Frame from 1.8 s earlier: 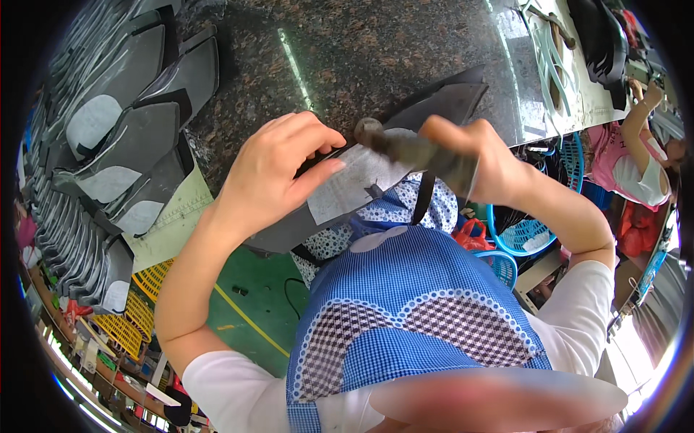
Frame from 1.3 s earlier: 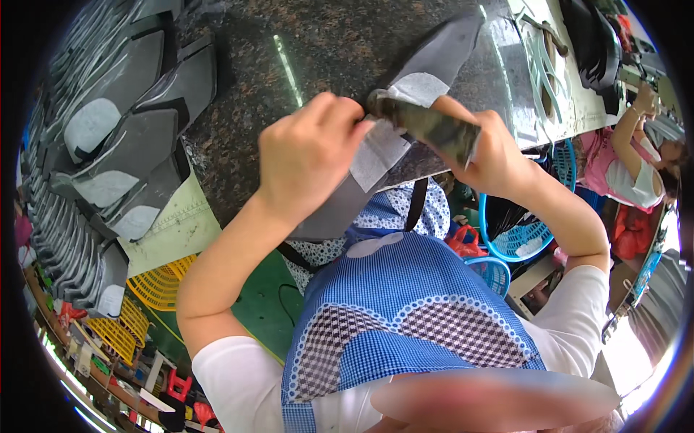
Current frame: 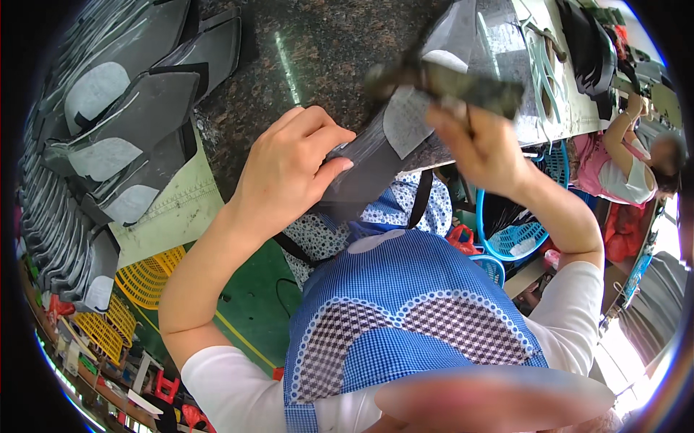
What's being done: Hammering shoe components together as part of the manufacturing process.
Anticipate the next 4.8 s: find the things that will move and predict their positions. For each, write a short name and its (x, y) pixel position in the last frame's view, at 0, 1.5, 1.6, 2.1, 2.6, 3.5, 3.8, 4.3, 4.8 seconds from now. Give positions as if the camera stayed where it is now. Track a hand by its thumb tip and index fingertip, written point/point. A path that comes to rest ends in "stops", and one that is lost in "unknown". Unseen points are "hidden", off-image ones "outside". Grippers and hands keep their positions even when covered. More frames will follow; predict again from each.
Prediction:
metal cobbler's hammer: (445, 84) (538, 45) (544, 50) (534, 42) (537, 39) (475, 69) (457, 55) (476, 64) (447, 134)
black shoe upper with gray patch: (418, 103) (464, 61) (448, 27) outside outside outside outside hidden hidden
black shoe upper with gray patch: (106, 154) (106, 154) (106, 154) (150, 171) (229, 199) (370, 164) (387, 158) (389, 161) (379, 167)
left hand: (345, 162)/(344, 142) (416, 88)/(446, 32) unknown
right hand: (426, 135)/(426, 121) (526, 57)/(514, 73) (530, 64)/(516, 75) (519, 59)/(508, 76) (514, 57)/(507, 66) (473, 105)/(482, 98) (468, 94)/(472, 79) (466, 105)/(467, 87) (449, 143)/(450, 121)

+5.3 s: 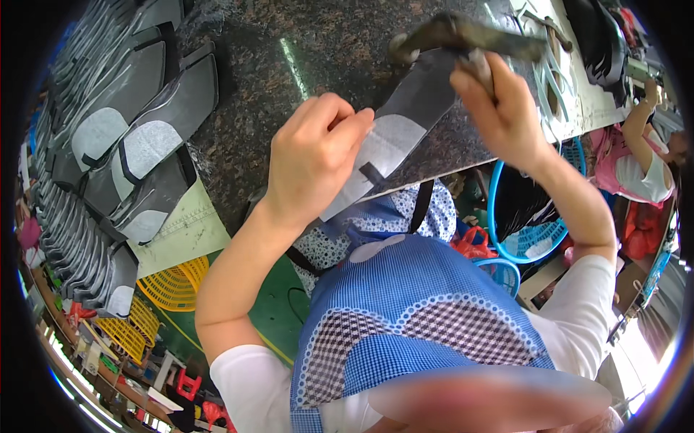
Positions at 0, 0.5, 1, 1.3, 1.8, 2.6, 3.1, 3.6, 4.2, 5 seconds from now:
metal cobbler's hammer: (464, 38) (433, 68) (398, 73) (405, 50) (405, 126) (374, 145) (368, 175) (517, 13) (516, 28) (436, 13)
black shoe upper with gray patch: (371, 162) (368, 164) (363, 163) (381, 126) (388, 110) (375, 99) (377, 100) (390, 95) outside outside
black shoe upper with gray patch: (99, 134) (99, 134) (99, 134) (99, 134) (99, 134) (99, 134) (99, 134) (99, 134) (99, 134) (60, 178)
left hand: (363, 129)/(365, 120) (344, 154)/(341, 147) (337, 162)/(329, 159) (345, 145)/(341, 127) (331, 147)/(333, 130) (315, 186)/(301, 170) (317, 186)/(299, 187) (368, 141)/(355, 84) outside (55, 142)/(37, 160)
right hand: (446, 101)/(450, 84) (424, 134)/(422, 115) (410, 122)/(414, 109) (416, 109)/(422, 95) (407, 138)/(416, 121) (374, 168)/(380, 149) (379, 182)/(366, 162) (490, 40)/(485, 62) (504, 51)/(492, 67) (406, 81)/(412, 64)

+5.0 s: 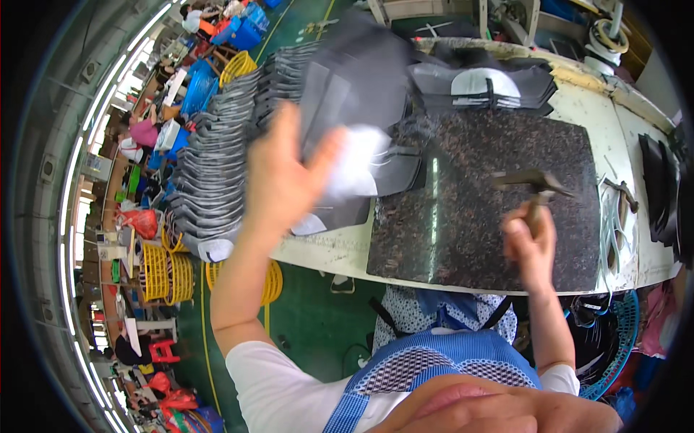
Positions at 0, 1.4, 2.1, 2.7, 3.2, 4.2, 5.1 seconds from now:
metal cobbler's hammer: (539, 184) (605, 242) (534, 235) (546, 254) (524, 269) (547, 227) (502, 277)
black shoe upper with gray patch: (349, 157) (441, 275) (459, 281) (467, 285) (453, 290) (481, 270) (475, 276)
left hand: (347, 137)/(308, 123) (488, 248)/(486, 238) (490, 251)/(499, 243) (480, 259)/(489, 249) (462, 270)/(465, 261) (474, 253)/(481, 241) (453, 272)/(454, 263)
right hand: (514, 222)/(520, 213) (581, 262)/(574, 268) (537, 258)/(546, 248) (532, 270)/(536, 255) (518, 282)/(523, 265) (528, 253)/(536, 239) (508, 274)/(510, 261)

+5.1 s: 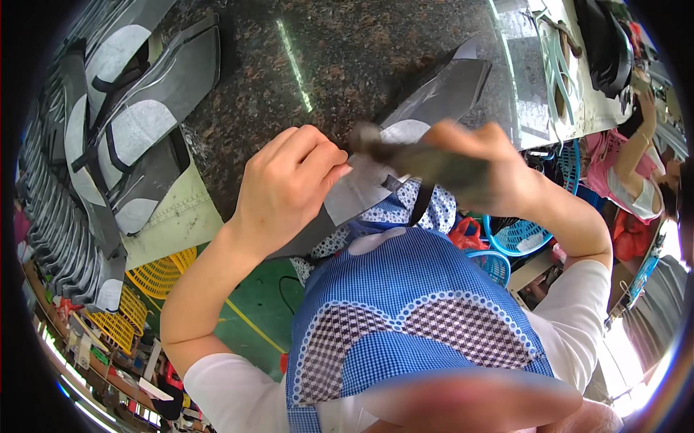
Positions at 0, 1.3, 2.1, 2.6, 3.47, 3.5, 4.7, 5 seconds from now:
metal cobbler's hammer: (425, 162) (452, 65) (436, 61) (418, 115) (543, 48) (540, 46) (495, 46) (540, 90)
black shoe upper with gray patch: (380, 168) (414, 119) (425, 98) (429, 81) outside outside stops
black shoe upper with gray patch: (82, 157) (82, 157) (82, 157) (82, 157) (82, 157) (82, 157) (346, 183) (346, 159)
left hand: (343, 169)/(337, 158) (357, 146)/(354, 142) (339, 164)/(338, 141) (335, 170)/(314, 165) (379, 23)/outside outside (377, 176)/(373, 130) (412, 100)/(418, 77)
right hand: (433, 153)/(432, 135) (428, 123)/(445, 105) (429, 133)/(428, 114) (404, 168)/(399, 145) (530, 65)/(516, 77) (526, 63)/(512, 75) (449, 130)/(458, 92) (507, 120)/(512, 108)

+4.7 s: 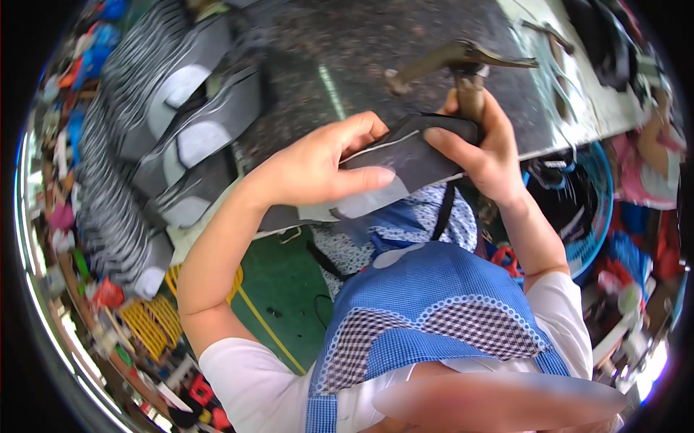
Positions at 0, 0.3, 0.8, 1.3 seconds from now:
metal cobbler's hammer: (466, 58) (529, 92) (466, 101) (479, 125)
black shoe upper with gray patch: (363, 189) (369, 176) (388, 184) (397, 187)
left hand: (385, 179)/(383, 145) (420, 122)/(423, 102) (422, 130)/(432, 112) (413, 139)/(423, 123)
right hand: (439, 136)/(449, 106) (503, 127)/(508, 116) (484, 122)/(493, 111) (477, 142)/(477, 124)

